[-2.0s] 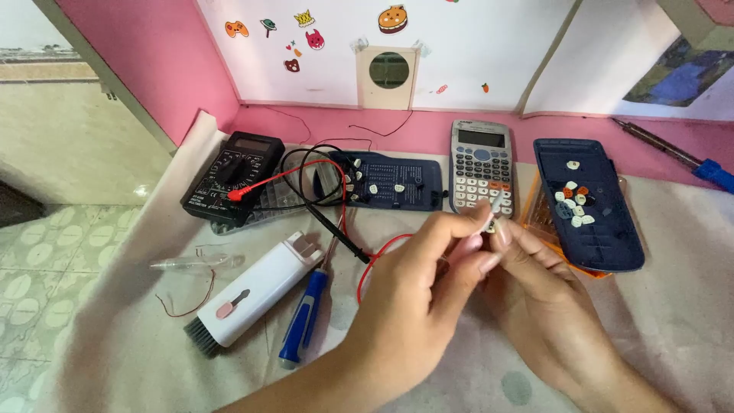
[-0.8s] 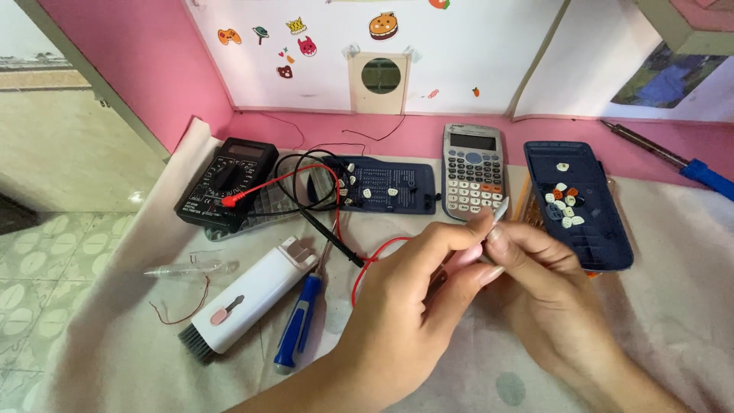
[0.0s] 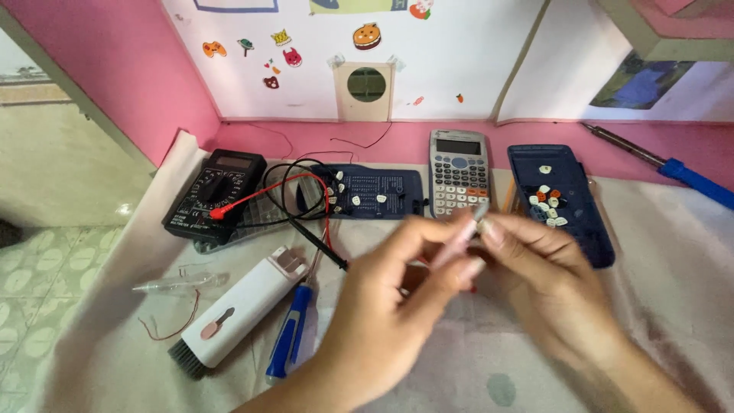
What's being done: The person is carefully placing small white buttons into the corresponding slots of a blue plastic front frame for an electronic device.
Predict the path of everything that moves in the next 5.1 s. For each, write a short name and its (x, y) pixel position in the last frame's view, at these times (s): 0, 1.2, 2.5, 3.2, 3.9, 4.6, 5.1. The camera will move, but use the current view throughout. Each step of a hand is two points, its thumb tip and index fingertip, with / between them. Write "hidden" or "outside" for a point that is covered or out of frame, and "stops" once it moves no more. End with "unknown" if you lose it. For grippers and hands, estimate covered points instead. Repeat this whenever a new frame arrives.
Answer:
pink craft knife: (456, 242) (336, 193) (295, 181) (256, 169) (289, 191) (234, 158) (276, 126)
white calculator front frame: (248, 224) (248, 224) hidden hidden hidden (276, 169) (340, 196)
black multimeter: (216, 195) (216, 195) (216, 195) (177, 198) (198, 205) stops
red test lead with probe: (327, 224) (327, 224) (327, 224) (333, 267) (336, 271) (296, 251) (318, 262)
black test lead with probe: (318, 242) (318, 242) (318, 242) (275, 253) (309, 264) (279, 233) (334, 243)
left hand: (475, 270)/(475, 234) (321, 216)/(324, 196) (325, 204)/(279, 186) (250, 196)/(247, 177) (301, 224)/(274, 190) (221, 191)/(227, 171) (249, 98)/(300, 133)
right hand: (490, 237)/(463, 223) (441, 230)/(431, 207) (359, 228)/(352, 225) (317, 217)/(303, 202) (300, 207)/(301, 192) (343, 152)/(342, 148) (426, 189)/(407, 204)

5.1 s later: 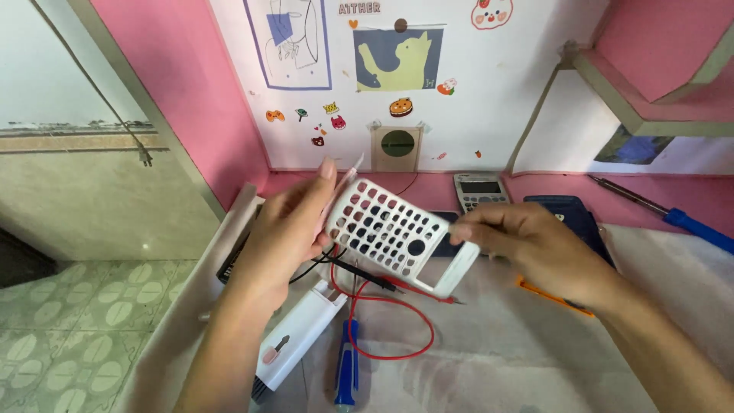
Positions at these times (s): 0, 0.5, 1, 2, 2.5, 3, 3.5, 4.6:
pink craft knife: (345, 182) (272, 187) (415, 230) (499, 256) (503, 257) (503, 260) (509, 263) (495, 255)
white calculator front frame: (396, 237) (329, 234) (350, 268) stops
left hand: (331, 164)/(359, 186) (300, 210)/(283, 216) (432, 245)/(418, 266) (486, 276)/(506, 243) (486, 280)/(507, 253) (485, 279)/(507, 250) (489, 281)/(512, 253) (479, 274)/(501, 240)
right hand: (460, 232)/(444, 244) (474, 258)/(452, 249) (485, 258)/(471, 254) (501, 273)/(496, 252) (501, 275)/(505, 258) (500, 274)/(499, 258) (500, 273)/(503, 262) (501, 272)/(492, 269)

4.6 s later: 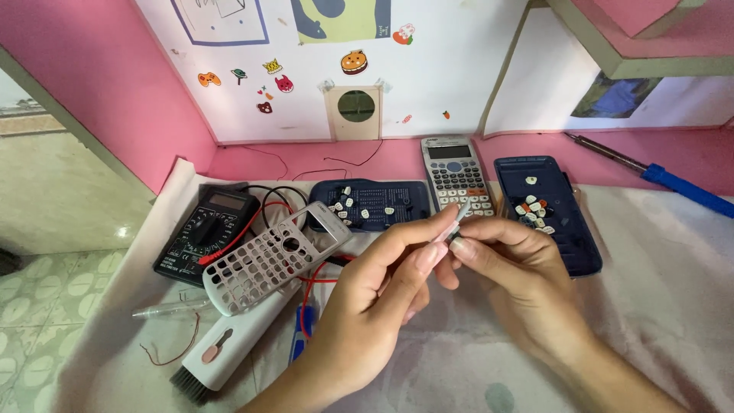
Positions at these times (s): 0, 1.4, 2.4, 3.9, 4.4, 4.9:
pink craft knife: (447, 231) (411, 247) (421, 224) (346, 186) (395, 206) (392, 206)
small white button: (453, 235) (434, 247) (439, 233) hidden hidden hidden
left hand: (428, 255)/(456, 212) (436, 256)/(434, 251) (426, 247)/(432, 201) (355, 199)/(354, 173) (373, 225)/(389, 211) (419, 218)/(418, 200)
right hand: (461, 248)/(451, 245) (448, 253)/(422, 252) (454, 242)/(433, 245) (540, 197)/(533, 196) (502, 198)/(499, 200) (454, 226)/(440, 207)

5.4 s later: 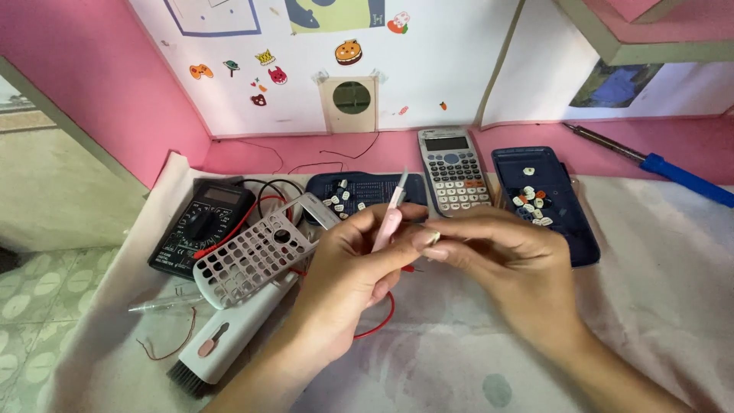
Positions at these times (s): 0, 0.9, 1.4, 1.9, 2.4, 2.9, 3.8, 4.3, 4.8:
pink craft knife: (390, 220) (439, 221) (448, 227) (461, 229) (455, 229) (467, 230) (465, 232) (458, 239) (451, 238)
small white button: (432, 239) (448, 227) (454, 226) (460, 231) (456, 231) hidden hidden (474, 227) (474, 227)
left hand: (427, 241)/(424, 219) (426, 244)/(445, 188) (437, 257)/(455, 197) (440, 259)/(465, 203) (435, 257)/(460, 205) (435, 263)/(465, 209) (435, 262)/(465, 216) (439, 262)/(468, 213) (446, 265)/(459, 201)
right hand: (432, 253)/(427, 229) (455, 238)/(452, 218) (459, 238)/(457, 222) (462, 239)/(463, 226) (458, 239)/(460, 225) (456, 243)/(463, 231) (453, 245)/(455, 234) (476, 236)/(474, 208) (477, 237)/(471, 218)

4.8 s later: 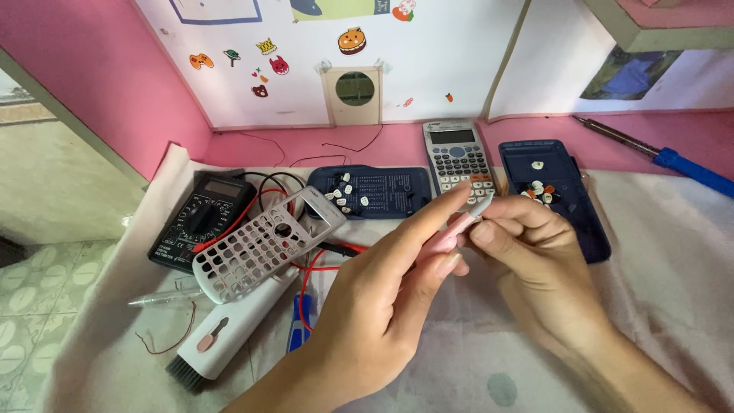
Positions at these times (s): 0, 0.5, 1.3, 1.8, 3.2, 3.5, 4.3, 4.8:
pink craft knife: (453, 231) (456, 230) (463, 230) (443, 221) (379, 226) (380, 221) (353, 214) (381, 196)
small white button: (477, 220) (483, 218) (476, 211) (471, 206) (542, 164) stops
small white button: hidden hidden hidden hidden hidden hidden (445, 227) (484, 201)
left hand: (447, 259)/(462, 192) (450, 262)/(465, 193) (452, 265)/(468, 202) (445, 254)/(451, 188) (357, 231)/(372, 210) (368, 219)/(377, 207) (428, 227)/(426, 220) (401, 213)/(417, 181)
right hand: (480, 231)/(474, 211) (482, 226)/(461, 230) (470, 233)/(461, 251) (470, 219)/(460, 220) (466, 222)/(462, 215) (465, 217)/(461, 205) (451, 242)/(445, 222) (485, 220)/(472, 195)

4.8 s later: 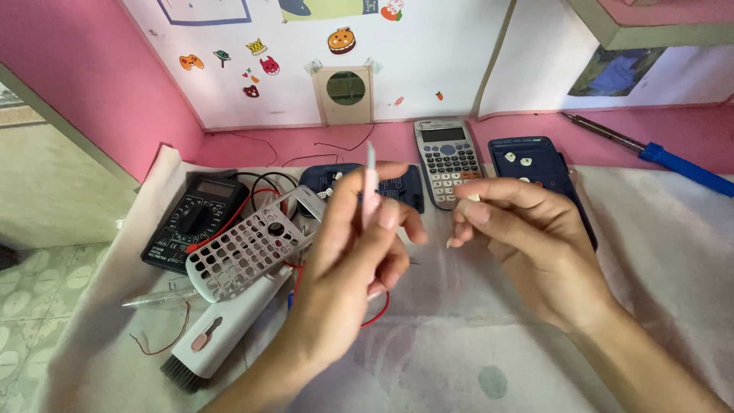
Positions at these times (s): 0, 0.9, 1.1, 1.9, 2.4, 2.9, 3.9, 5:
pink craft knife: (370, 195) (444, 225) (456, 224) (450, 224) (452, 222) (458, 223) (453, 225) (455, 228)
small white button: (473, 198) (454, 221) (455, 232) (451, 227) (449, 229) (456, 230) stops
left hand: (389, 212)/(406, 180) (436, 252)/(460, 199) (439, 256)/(466, 205) (427, 252)/(459, 205) (431, 252)/(458, 202) (438, 257)/(465, 206) stops
right hand: (474, 217)/(460, 193) (457, 234)/(460, 214) (460, 232)/(486, 216) (459, 234)/(494, 219) (456, 234)/(493, 223) (459, 232)/(506, 223) (461, 231)/(508, 223) (457, 236)/(503, 228)

